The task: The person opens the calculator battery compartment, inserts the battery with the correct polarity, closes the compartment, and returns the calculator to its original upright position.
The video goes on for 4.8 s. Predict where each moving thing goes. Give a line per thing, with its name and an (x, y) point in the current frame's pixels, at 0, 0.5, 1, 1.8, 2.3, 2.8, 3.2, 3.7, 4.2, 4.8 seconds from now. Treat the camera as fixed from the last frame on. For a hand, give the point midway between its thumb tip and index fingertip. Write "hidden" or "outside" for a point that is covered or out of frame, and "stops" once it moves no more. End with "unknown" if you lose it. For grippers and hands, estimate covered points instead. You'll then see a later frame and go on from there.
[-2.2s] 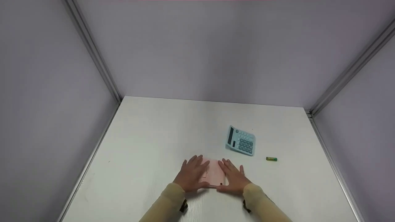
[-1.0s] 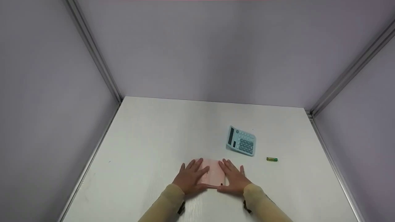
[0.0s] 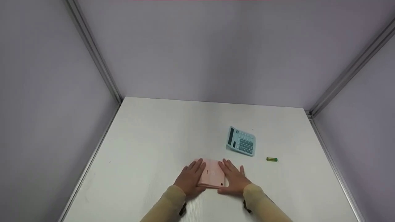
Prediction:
pink calculator: (210, 173) (210, 173) (209, 173) (209, 168) (207, 163) stops
pink battery cover: (206, 172) (206, 172) (205, 171) (206, 164) hidden hidden hidden hidden hidden hidden
left hand: (205, 175) (203, 176) (203, 176) (202, 167) (199, 162) (206, 166) (206, 164) (208, 162) (206, 168) (201, 169)

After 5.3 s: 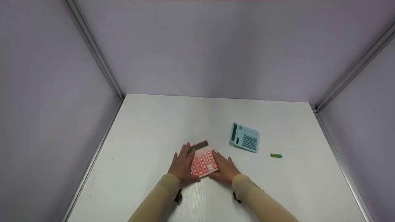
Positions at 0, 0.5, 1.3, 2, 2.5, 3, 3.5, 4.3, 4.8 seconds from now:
pink calculator: (202, 159) (199, 158) (189, 150) (185, 147) stops
left hand: (196, 164) (192, 164) (178, 155) (174, 152) (174, 152) (175, 152) (175, 152) (175, 154) (187, 154)

